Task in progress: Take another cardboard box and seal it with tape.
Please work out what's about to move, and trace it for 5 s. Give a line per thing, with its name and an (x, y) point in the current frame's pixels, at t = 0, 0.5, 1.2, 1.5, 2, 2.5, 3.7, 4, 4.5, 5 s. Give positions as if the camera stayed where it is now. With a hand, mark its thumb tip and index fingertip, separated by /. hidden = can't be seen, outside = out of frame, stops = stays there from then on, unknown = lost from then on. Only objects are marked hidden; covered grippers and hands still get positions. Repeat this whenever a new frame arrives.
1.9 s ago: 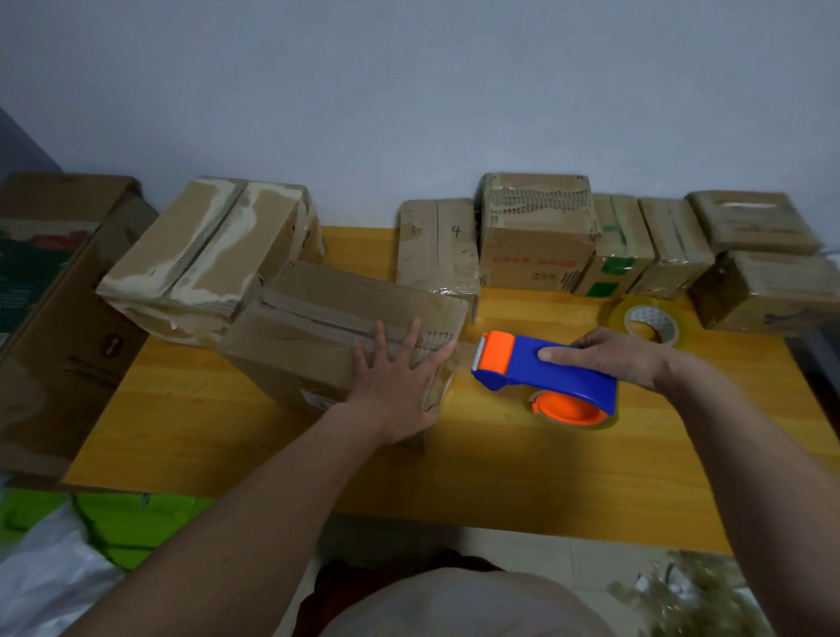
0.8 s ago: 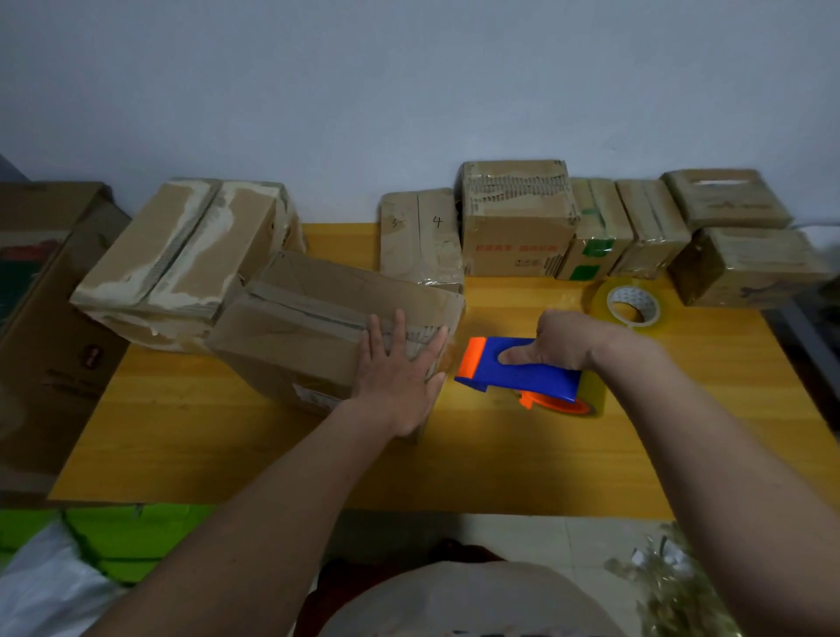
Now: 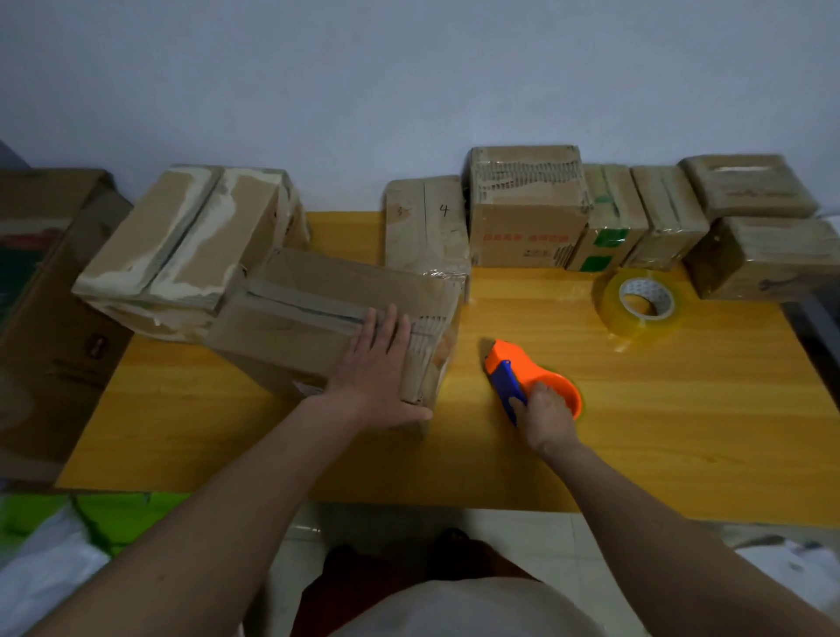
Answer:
medium cardboard box with shipping label: (335, 326) (332, 332) (326, 326) (338, 333) (351, 343) (347, 347) (312, 283) (314, 287) (306, 292) (306, 292)
blue and orange tape dispenser: (529, 382) (524, 386) (524, 386) (524, 386) (524, 386) (524, 386) (505, 389) (461, 372) (390, 384) (324, 417)
left hand: (436, 411)/(403, 309) (440, 402)/(415, 307) (405, 377)/(403, 318) (326, 335)/(292, 284) (308, 339)/(251, 274) (318, 422)/(344, 338) (341, 382)/(331, 308) (346, 360)/(336, 299) (331, 337)/(371, 327) (281, 361)/(317, 358)
right hand: (517, 400)/(541, 395) (418, 311)/(466, 292) (416, 316)/(442, 287) (410, 327)/(440, 292) (418, 314)/(460, 283) (415, 348)/(454, 354) (486, 413)/(520, 408) (468, 403)/(467, 406) (425, 417)/(410, 406) (331, 428)/(356, 420)

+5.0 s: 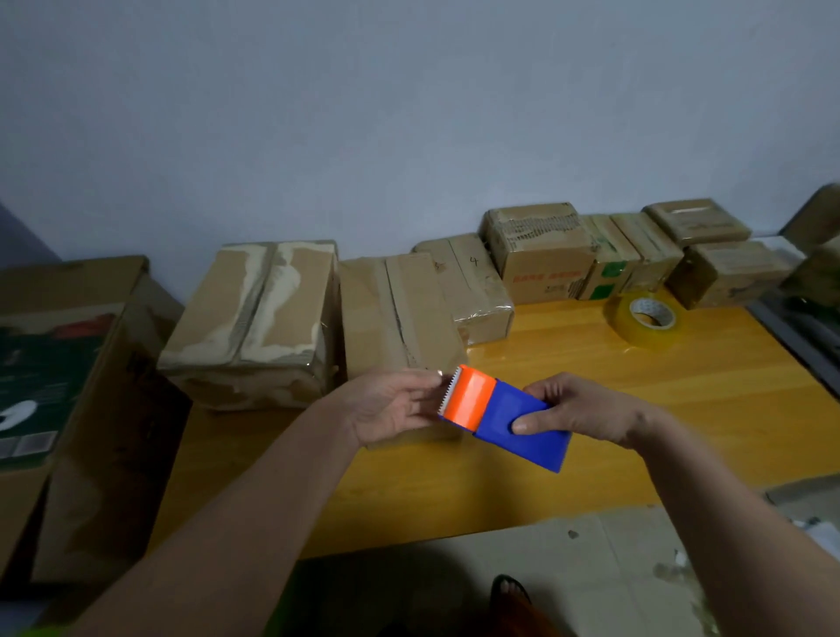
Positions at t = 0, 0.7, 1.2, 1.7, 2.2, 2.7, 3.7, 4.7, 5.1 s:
blue and orange tape dispenser: (507, 418) (474, 418) (451, 373) (454, 368) (451, 368) (470, 370) (494, 370) (536, 358) (546, 353)
left hand: (444, 383)/(456, 381) (356, 409)/(356, 400) (331, 386)/(334, 377) (354, 397)/(331, 401) (347, 394)/(305, 386) (400, 451)/(383, 368) (425, 436)/(417, 355) (456, 429)/(452, 349) (449, 417)/(452, 343)
right hand: (512, 427)/(508, 427) (466, 425)/(477, 416) (418, 366)/(457, 363) (416, 365)/(458, 354) (412, 361)/(455, 353) (434, 360)/(477, 354) (462, 361)/(496, 358) (519, 344)/(546, 349) (533, 346)/(554, 339)

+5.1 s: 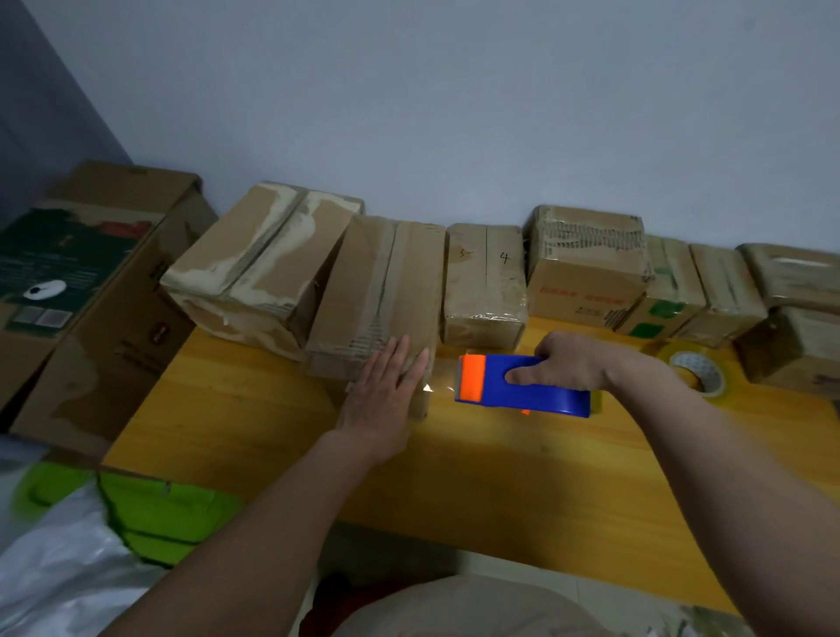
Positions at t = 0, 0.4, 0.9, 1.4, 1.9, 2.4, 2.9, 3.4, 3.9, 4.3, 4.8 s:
medium cardboard box with shipping label: (379, 309) (380, 310) (385, 308) (380, 304) (383, 305) (381, 307) (375, 307) (381, 309) (380, 308) (367, 315) (333, 349)
blue and orange tape dispenser: (525, 384) (488, 382) (530, 411) (531, 443) stops
left hand: (400, 416)/(423, 342) (400, 417)/(431, 341) (407, 391)/(426, 332) (365, 366)/(370, 319) (330, 412)/(365, 332) (303, 354)/(361, 325) (295, 357)/(347, 309) (291, 336)/(338, 296) (287, 343)/(337, 300) (330, 336)/(326, 300) (281, 384)/(277, 322)
right hand: (504, 373)/(533, 373) (469, 369)/(494, 366) (521, 424)/(533, 418) (436, 320)/(452, 313) (469, 340)/(440, 343) (356, 360)/(395, 323) (318, 373)/(365, 311) (312, 364)/(369, 313) (310, 362)/(367, 315) (405, 344)/(415, 366) (380, 323)/(417, 309)

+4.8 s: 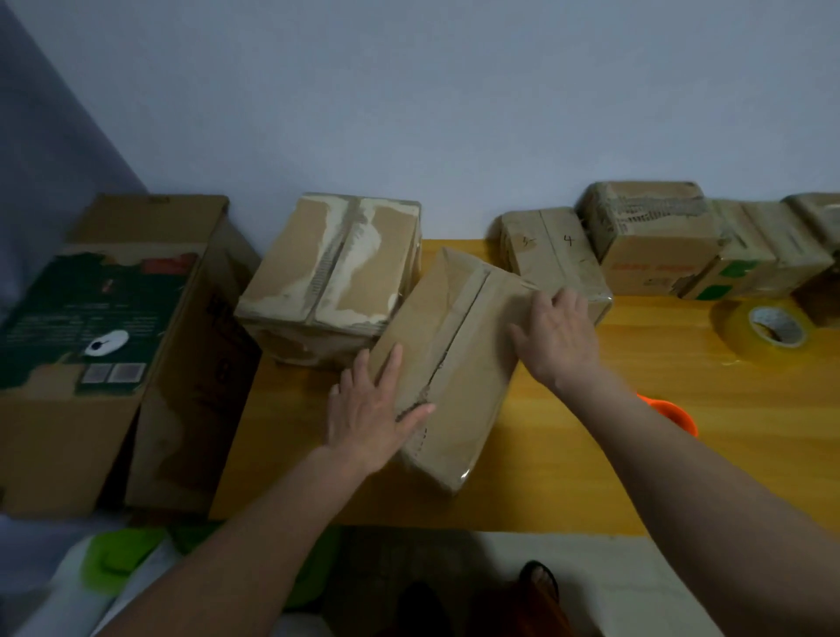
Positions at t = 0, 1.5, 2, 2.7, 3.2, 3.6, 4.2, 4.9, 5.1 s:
medium cardboard box with shipping label: (453, 357) (483, 369) (485, 327) stops
blue and orange tape dispenser: (667, 416) (667, 416) (649, 417) (606, 387) (622, 417) (570, 419) (548, 390) (536, 383) (535, 384)
left hand: (432, 403)/(396, 339) (484, 381)/(503, 337) (522, 399)/(542, 349) (531, 342)/(515, 301) (540, 365)/(580, 371) (488, 370)/(489, 373) (412, 383)/(421, 379) (414, 431)/(393, 388) (424, 439)/(431, 365)
right hand: (507, 323)/(538, 303) (536, 401)/(565, 420) (612, 405)/(641, 408) (644, 421)/(656, 428) (662, 443)/(657, 443) (587, 432)/(571, 431) (520, 387)/(550, 389) (496, 380)/(536, 371) (494, 380)/(533, 370)

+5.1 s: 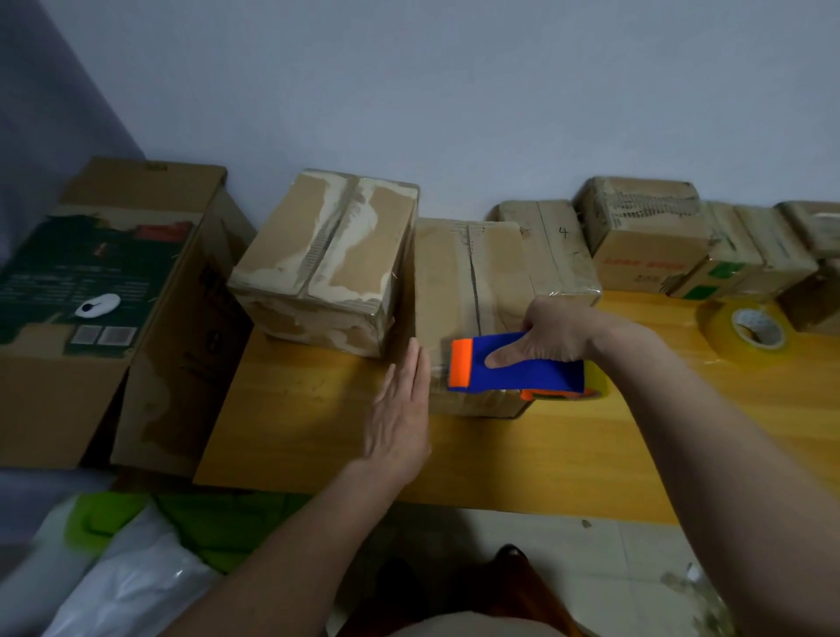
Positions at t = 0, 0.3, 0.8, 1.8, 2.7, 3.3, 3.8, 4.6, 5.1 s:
blue and orange tape dispenser: (520, 366) (526, 366) (583, 368) (642, 361) (689, 366) (683, 374) (684, 380) (631, 416) (631, 416)
left hand: (409, 414)/(419, 343) (402, 414)/(421, 342) (409, 418)/(435, 344) (464, 411)/(490, 342) (510, 412)/(531, 342) (502, 406)/(542, 340) (508, 420)/(545, 343) (463, 399)/(476, 330) (424, 400)/(456, 333)
right hand: (479, 359)/(518, 352) (483, 352)/(524, 349) (535, 358)/(571, 353) (596, 357)/(624, 353) (650, 362)/(662, 361) (653, 371)/(665, 369) (632, 376)/(641, 368) (615, 360)/(620, 351) (598, 321)/(549, 319)

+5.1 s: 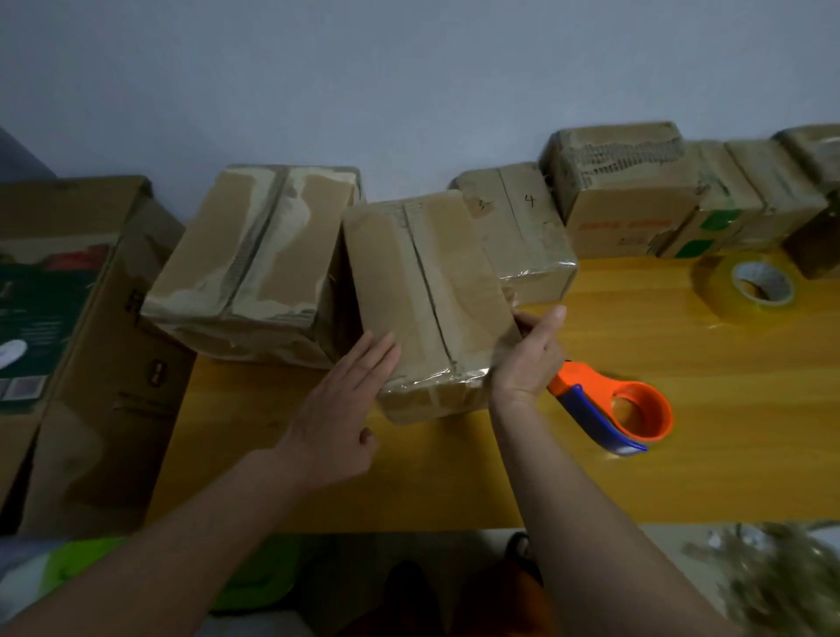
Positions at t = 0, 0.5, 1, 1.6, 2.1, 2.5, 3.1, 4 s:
medium cardboard box with shipping label: (430, 302) (424, 306) (446, 315) (444, 322) (444, 317) (443, 319) (444, 333) (422, 216)
left hand: (369, 425)/(396, 342) (380, 392)/(414, 329) (440, 406)/(462, 342) (368, 388)/(446, 342) (360, 392)/(441, 340) (360, 388)/(424, 327) (470, 441)/(434, 342) (445, 288)/(389, 222)
right hand: (562, 309)/(509, 309) (522, 344)/(548, 323) (566, 329)/(581, 325) (463, 418)/(463, 366) (437, 428)/(450, 366) (432, 412)/(452, 364) (533, 359)/(545, 375) (455, 274)/(471, 226)

